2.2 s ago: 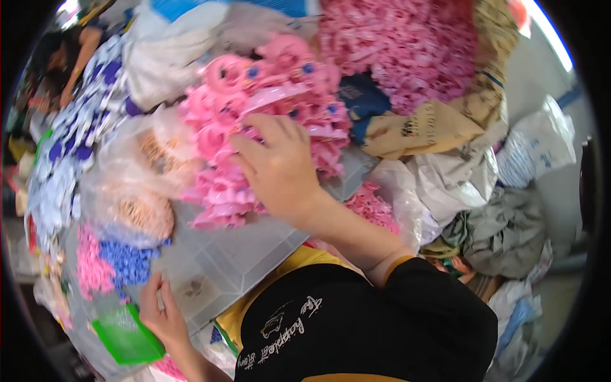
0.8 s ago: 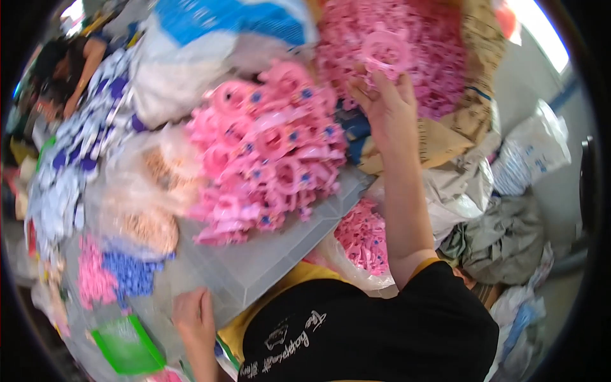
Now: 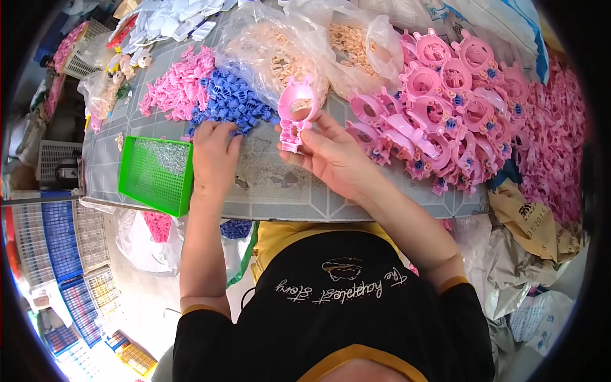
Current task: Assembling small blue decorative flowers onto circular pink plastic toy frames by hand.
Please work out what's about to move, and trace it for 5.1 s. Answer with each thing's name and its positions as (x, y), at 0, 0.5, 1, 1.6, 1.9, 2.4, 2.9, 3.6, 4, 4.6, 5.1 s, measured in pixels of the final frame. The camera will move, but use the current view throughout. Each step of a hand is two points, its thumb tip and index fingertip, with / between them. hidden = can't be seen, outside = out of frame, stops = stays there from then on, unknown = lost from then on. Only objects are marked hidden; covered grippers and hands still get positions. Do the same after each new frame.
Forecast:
small blue plastic decoration: hidden (292, 137) (291, 135) (295, 131) (295, 131) (296, 130) (298, 125) (294, 131) stops
left hand: (232, 137)/(229, 127) (280, 141)/(282, 128) (288, 137)/(257, 109) (287, 139)/(277, 126) (287, 135)/(281, 126) (292, 131)/(281, 118) (269, 65)/(269, 59) (269, 75)/(266, 68) (276, 122)/(270, 119) (270, 124)/(270, 116) (275, 129)/(278, 119)
right hand: (305, 128)/(291, 111) (304, 135)/(291, 114) (302, 136)/(286, 114) (308, 131)/(297, 106) (305, 133)/(297, 109) (304, 134)/(295, 106) (312, 123)/(303, 106) (304, 128)/(291, 113) (299, 134)/(291, 109) (301, 130)/(288, 114) (300, 132)/(287, 119)

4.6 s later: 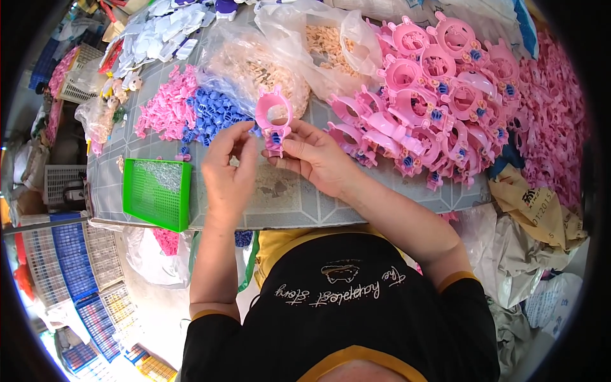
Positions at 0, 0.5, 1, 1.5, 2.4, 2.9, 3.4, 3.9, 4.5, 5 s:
pink circular toy frame: (274, 118) (271, 121) (270, 140) (268, 139) (270, 145) (264, 127) (254, 138) (273, 155) (268, 154) (260, 143)
small blue plastic decoration: (275, 139) (273, 143) (271, 147) (268, 145) (268, 152) (271, 139) (268, 151) (276, 157) stops
left hand: (253, 138)/(252, 130) (259, 141)/(260, 132) (279, 86)/(280, 72) (313, 58)/(316, 54) (322, 57)/(324, 55) (254, 128)/(252, 117) (254, 154)/(254, 145) (262, 155)/(266, 146) (262, 157)/(264, 146) (203, 148)/(200, 135)
right hand: (284, 140)/(272, 124) (283, 142)/(270, 130) (281, 139)/(268, 134) (277, 140)/(267, 135) (276, 145)/(266, 140) (283, 128)/(264, 127) (278, 136)/(256, 136) (286, 136)/(264, 149) stops

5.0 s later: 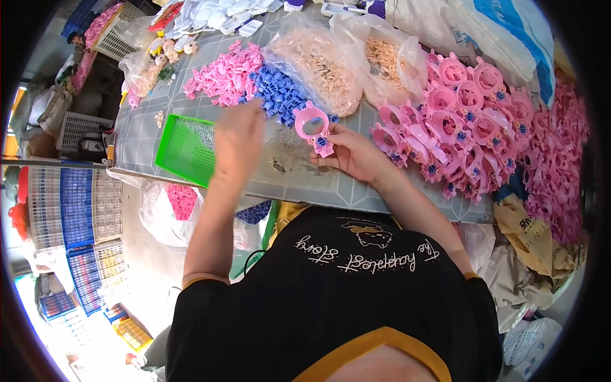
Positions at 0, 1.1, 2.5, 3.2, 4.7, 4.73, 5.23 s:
pink circular toy frame: (313, 127) (317, 122) (325, 176) (330, 140) (326, 124) (326, 124) (330, 137)
small blue plastic decoration: (322, 142) (321, 139) hidden (342, 151) (334, 138) stops
left hand: (263, 119)/(262, 107) (238, 114)/(233, 110) (325, 148)/(330, 139) (244, 112)/(243, 106) (323, 129)/(328, 123) stops
right hand: (328, 133)/(313, 129) (331, 134)/(318, 124) (346, 170)/(342, 167) (336, 155)/(331, 134) (341, 132)/(323, 125) stops

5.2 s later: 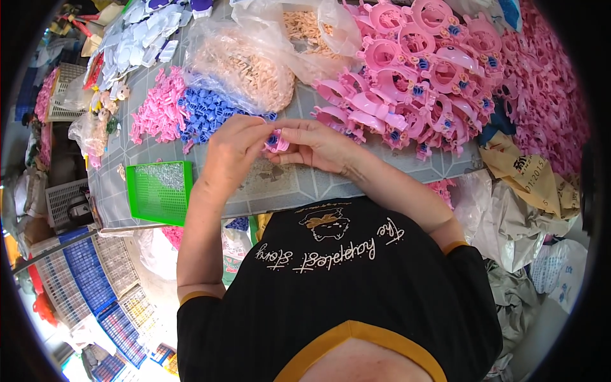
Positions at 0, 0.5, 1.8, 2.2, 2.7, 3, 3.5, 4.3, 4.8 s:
pink circular toy frame: (271, 138) (273, 145) (262, 153) (266, 161) (269, 160) (268, 158) (269, 128) (340, 97) (428, 17)
small blue plastic decoration: (272, 141) (277, 142) hidden hidden hidden hidden (281, 144) (372, 125) hidden
small pink plastic clip: hidden hidden (229, 133) (266, 150) (268, 152) (268, 152) hidden hidden hidden
left hand: (263, 135)/(266, 125) (260, 139)/(266, 130) (212, 135)/(210, 128) (253, 151)/(257, 140) (258, 158)/(262, 146) (259, 157)/(260, 146) (248, 141)/(239, 129) (244, 141)/(245, 131) (280, 151)/(281, 145)
right hand: (281, 128)/(262, 129) (288, 124)/(267, 135) (284, 152)/(271, 145) (283, 163)/(270, 161) (282, 166)/(269, 163) (284, 161)/(272, 156) (288, 138)/(279, 120) (376, 117)/(366, 65) (400, 51)/(414, 31)

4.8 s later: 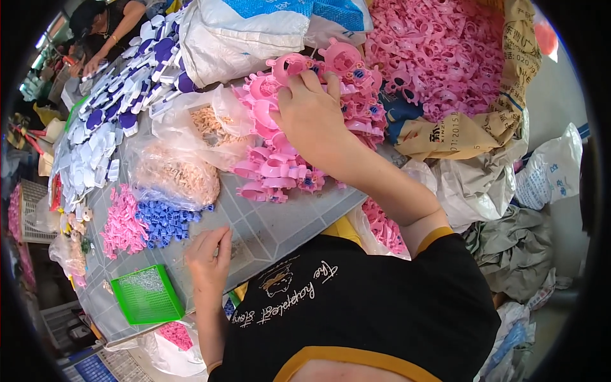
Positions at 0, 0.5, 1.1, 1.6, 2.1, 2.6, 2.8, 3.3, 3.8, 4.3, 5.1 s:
pink circular toy frame: (294, 70) (258, 104) (219, 148) (219, 148) (221, 150) (217, 145) (220, 137) (269, 96) (279, 115) (270, 120) (270, 120)
pink circular toy frame: hidden hidden hidden (411, 70) (412, 93) (401, 97) (402, 104) (402, 111) (377, 123) (353, 137) (185, 210)
left hand: (224, 233)/(223, 229) (222, 235)/(221, 231) (231, 239)/(230, 235) (216, 173)/(213, 159) (210, 163)/(206, 150) (215, 167)/(212, 153) (221, 159)/(216, 143) (271, 121)/(266, 110) (277, 136)/(259, 115) (282, 126)/(255, 114) (132, 237)/(127, 233)
right hand: (279, 115)/(283, 92) (319, 93)/(315, 81) (396, 78)/(408, 75) (409, 71)/(420, 70) (417, 90)/(409, 81) (412, 112)/(396, 94) (412, 117)/(397, 99) (411, 125)/(397, 101) (399, 137)/(365, 106) (368, 151)/(333, 119) (198, 213)/(181, 199)

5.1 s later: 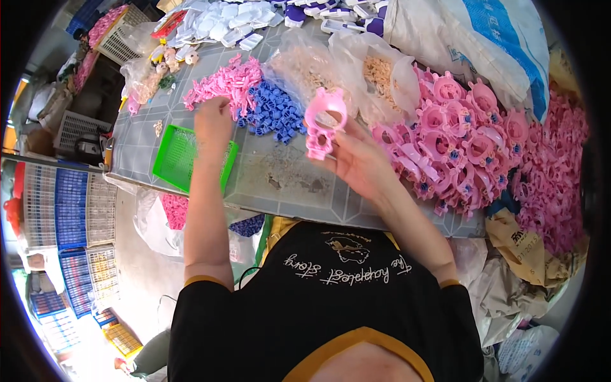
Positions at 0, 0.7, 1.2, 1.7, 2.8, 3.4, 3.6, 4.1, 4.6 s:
pink circular toy frame: (325, 120) (311, 122) (309, 121) (315, 115) (365, 93) (352, 96) (348, 97) (343, 97) (328, 102)
small blue plastic decoration: hidden (298, 136) (312, 139) (314, 134) (358, 107) (344, 111) (342, 113) (339, 113) (330, 120)
tiny peach plastic piece: hidden hidden hidden hidden hidden hidden (319, 87) (324, 103) (331, 117)
left hand: (232, 102)/(229, 96) (282, 136)/(291, 123) (302, 136)/(296, 107) (310, 136)/(297, 114) (305, 103)/(310, 95) (317, 97)/(319, 90) (317, 92)/(317, 85) (316, 103)/(315, 94) (326, 120)/(325, 112)
right hand: (338, 132)/(325, 109) (327, 128)/(313, 113) (319, 135)/(309, 122) (322, 134)/(314, 118) (367, 108)/(365, 96) (351, 113)/(350, 100) (349, 114)/(348, 100) (351, 111)/(345, 99) (340, 119)/(332, 102)

